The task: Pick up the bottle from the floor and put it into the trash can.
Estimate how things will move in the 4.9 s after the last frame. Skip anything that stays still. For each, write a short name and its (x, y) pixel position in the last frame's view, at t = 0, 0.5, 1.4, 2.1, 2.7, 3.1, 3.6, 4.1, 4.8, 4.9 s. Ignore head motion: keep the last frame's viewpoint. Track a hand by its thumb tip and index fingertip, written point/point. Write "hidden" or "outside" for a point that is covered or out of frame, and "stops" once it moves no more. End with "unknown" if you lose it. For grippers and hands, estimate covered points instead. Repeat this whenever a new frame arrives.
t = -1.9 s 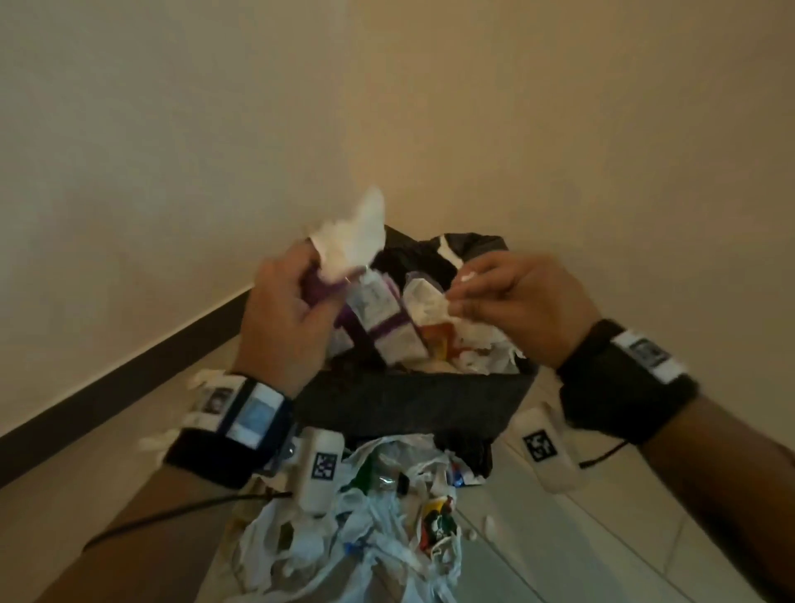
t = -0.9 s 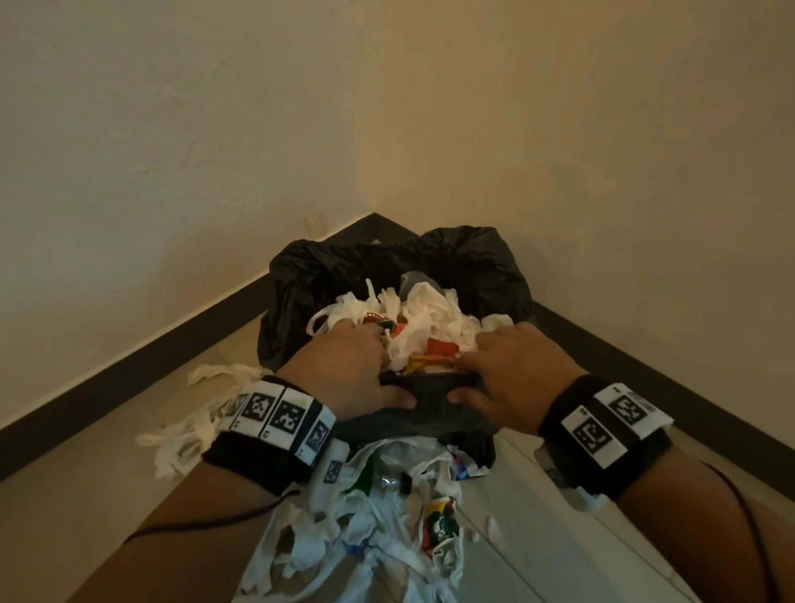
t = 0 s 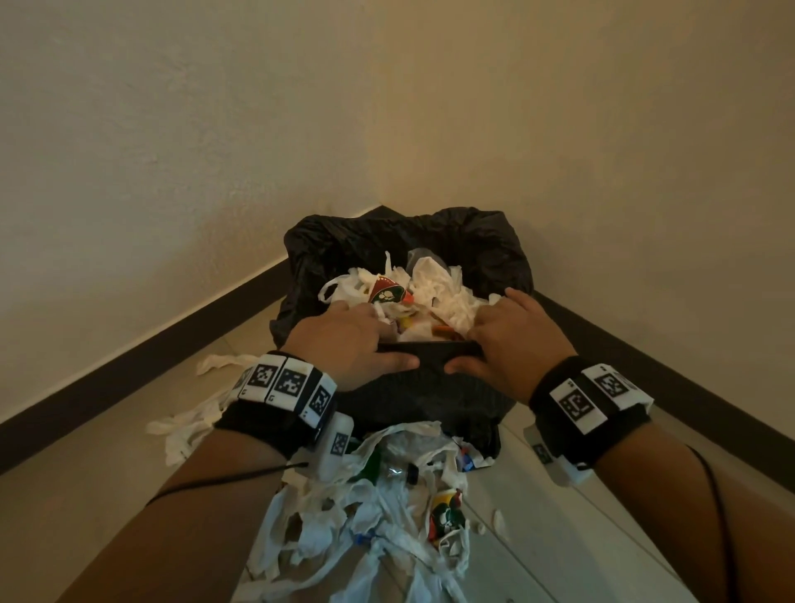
purple snack bag with tissue: (390, 326) (373, 332) hidden (343, 314) (371, 342) (381, 326) (335, 340) stops
crumpled green and yellow wrapper with tissue: (445, 516) (445, 516) (445, 519) (492, 458) (474, 484) (471, 497) (490, 547) (480, 578) (495, 465) (489, 434)
bunch of white paper strips: (397, 545) (397, 545) (397, 545) (397, 545) (397, 545) (397, 545) (411, 567) (416, 576) (430, 476) (432, 450)
left hand: (420, 360)/(397, 341) (406, 369)/(411, 297) (442, 336)/(402, 330) (377, 316)/(352, 279) (360, 345)/(379, 324) (414, 341)/(406, 300) outside outside/(411, 585) (425, 465)/(438, 459) (438, 420)/(448, 422)
right hand: (447, 367)/(474, 347) (454, 430)/(459, 410) (454, 543)/(446, 512) (490, 498)/(483, 477) (470, 572)/(463, 505) (478, 525)/(482, 515) (519, 592)/(509, 569) (501, 601)/(482, 570) (512, 505)/(498, 485) (506, 471)/(497, 450)

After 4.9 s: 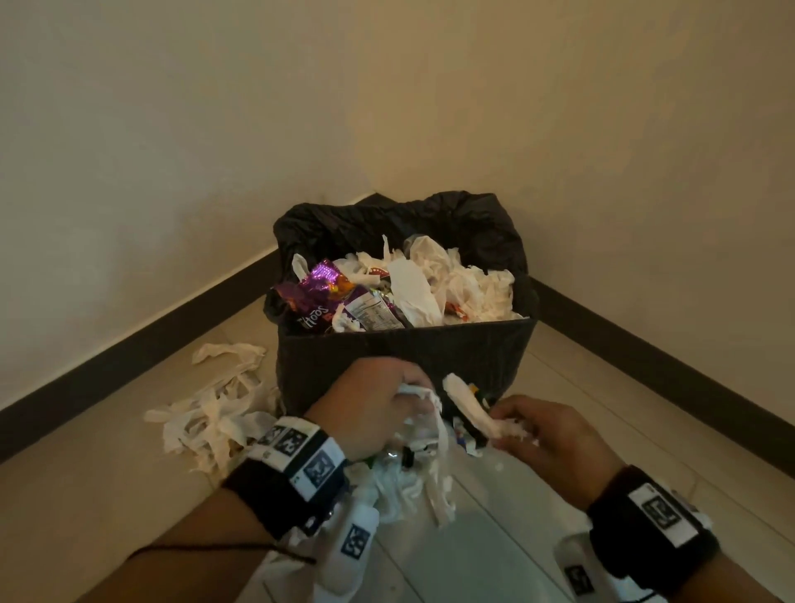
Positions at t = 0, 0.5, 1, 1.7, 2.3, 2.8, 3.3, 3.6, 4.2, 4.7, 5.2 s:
crumpled green and yellow wrapper with tissue: (482, 414) (458, 268) (443, 282) (452, 301) (452, 301) (452, 301) (452, 301) (452, 301) (452, 301) hidden hidden
bunch of white paper strips: (425, 429) (379, 275) (391, 302) (381, 303) (381, 303) (381, 303) (381, 303) (381, 303) (381, 303) hidden hidden
green plastic bottle: (379, 456) (379, 456) (379, 456) (382, 465) (384, 470) (387, 475) (391, 489) (392, 475) (395, 446) (403, 295) (381, 310)
translucent plastic bag with tissue: hidden hidden (404, 454) (404, 454) (414, 464) (416, 475) (423, 489) (419, 487) (420, 476) (430, 217) (413, 291)
left hand: (430, 400)/(440, 402) (353, 268)/(370, 258) (399, 319)/(381, 341) (428, 385)/(421, 386) (374, 470)/(381, 454) (390, 486)/(395, 449) (375, 483)/(400, 437) (390, 459)/(400, 416) (397, 459)/(398, 442) (374, 254)/(363, 220) (376, 318)/(388, 286)
right hand: (498, 448)/(489, 429) (456, 284)/(461, 262) (439, 309)/(450, 333) (431, 402)/(436, 394) (447, 473)/(442, 455) (416, 520)/(423, 452) (439, 503)/(430, 473) (442, 517)/(438, 451) (460, 488)/(448, 492) (504, 265)/(487, 251) (426, 319)/(445, 339)

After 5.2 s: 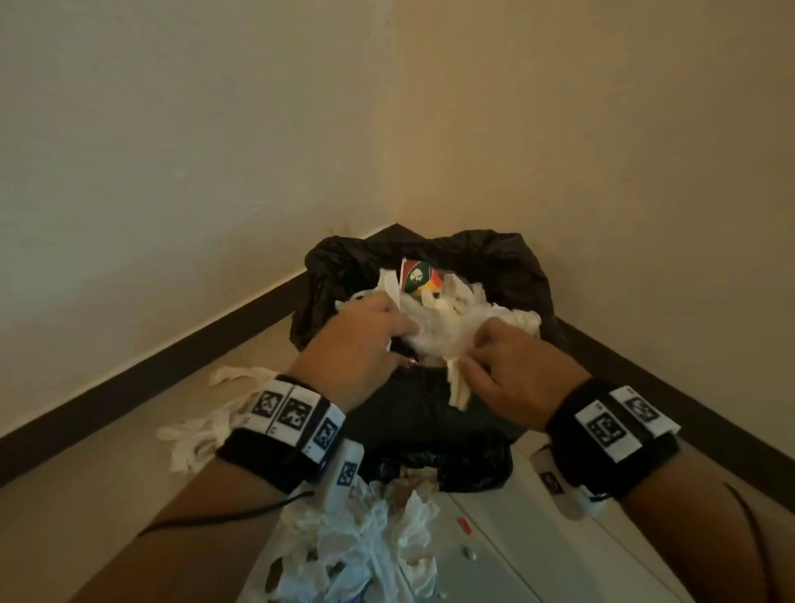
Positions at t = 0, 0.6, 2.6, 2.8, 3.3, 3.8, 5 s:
green plastic bottle: (405, 344) (419, 285) (409, 286) stops
crushed colorful paper cup: (421, 277) (422, 240) (417, 248) stops
large wad of white tissue: (354, 535) (354, 535) (401, 545) (423, 553) (405, 555) (411, 571) (431, 232)
left hand: (405, 355)/(417, 323) (457, 361)/(422, 382) (412, 602)/(402, 548) (398, 579)/(430, 553) (388, 550)/(394, 523) outside/(407, 590) (397, 282)/(400, 253)
right hand: (456, 359)/(472, 379) (471, 348)/(476, 331) (471, 557)/(463, 535) (441, 492)/(438, 484) (443, 550)/(436, 519) outside/(445, 572) (538, 281)/(514, 276)

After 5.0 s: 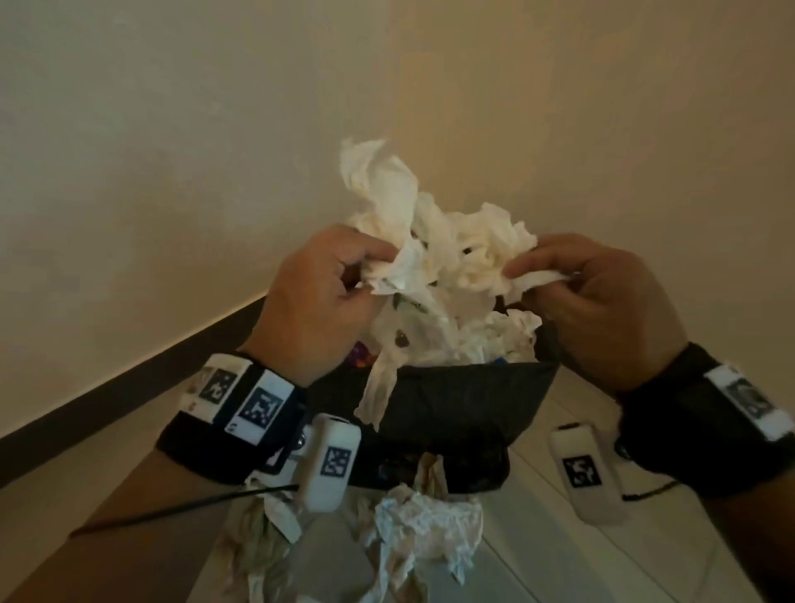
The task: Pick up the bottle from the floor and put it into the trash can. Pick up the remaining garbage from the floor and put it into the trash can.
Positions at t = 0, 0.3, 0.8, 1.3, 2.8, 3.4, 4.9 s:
green plastic bottle: (407, 289) (407, 289) (407, 289) (392, 298) (384, 292) stops
large wad of white tissue: (429, 236) (414, 319) (432, 325) (445, 326) (462, 320) stops
crumpled white tissue: (429, 528) (429, 528) (429, 528) (429, 528) (432, 552) (457, 541) (429, 580)
left hand: (395, 284)/(398, 256) (413, 392)/(419, 353) (386, 342)/(400, 337) (449, 377)/(388, 397) outside/(427, 573) outside/(433, 590) outside
right hand: (532, 283)/(508, 279) (483, 354)/(479, 356) (499, 345)/(475, 336) (440, 382)/(481, 386) (471, 565)/(452, 533) (471, 537)/(469, 513) (461, 584)/(450, 536)

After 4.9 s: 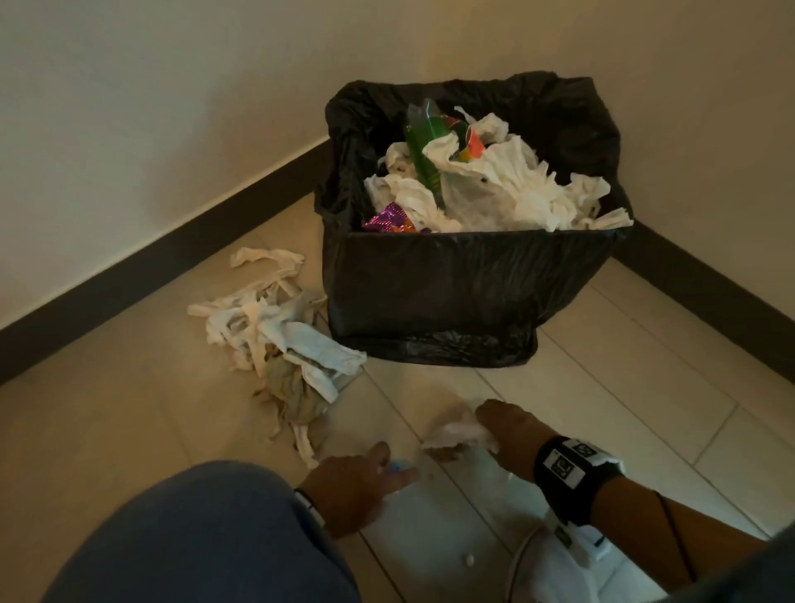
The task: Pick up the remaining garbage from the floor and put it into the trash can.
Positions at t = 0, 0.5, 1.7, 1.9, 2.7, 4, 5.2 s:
crumpled white tissue: (460, 433) (460, 570) (436, 423) (449, 318) (516, 159) (519, 160) (465, 209)
bunch of white and brown paper scraps: (311, 363) (311, 363) (318, 389) (317, 341) (448, 151) (467, 180) (418, 178)
left hand: (382, 499)/(415, 470) (365, 472)/(355, 471) (317, 400)/(329, 398) (304, 314)/(313, 326) (444, 149)/(441, 140) (480, 205)/(425, 239) (330, 328)/(331, 292)
right hand: (486, 438)/(476, 401) (493, 560)/(456, 547) (448, 415)/(443, 407) (454, 318)/(465, 312) (520, 174)/(540, 149) (454, 250)/(441, 221) (457, 254)/(445, 241)

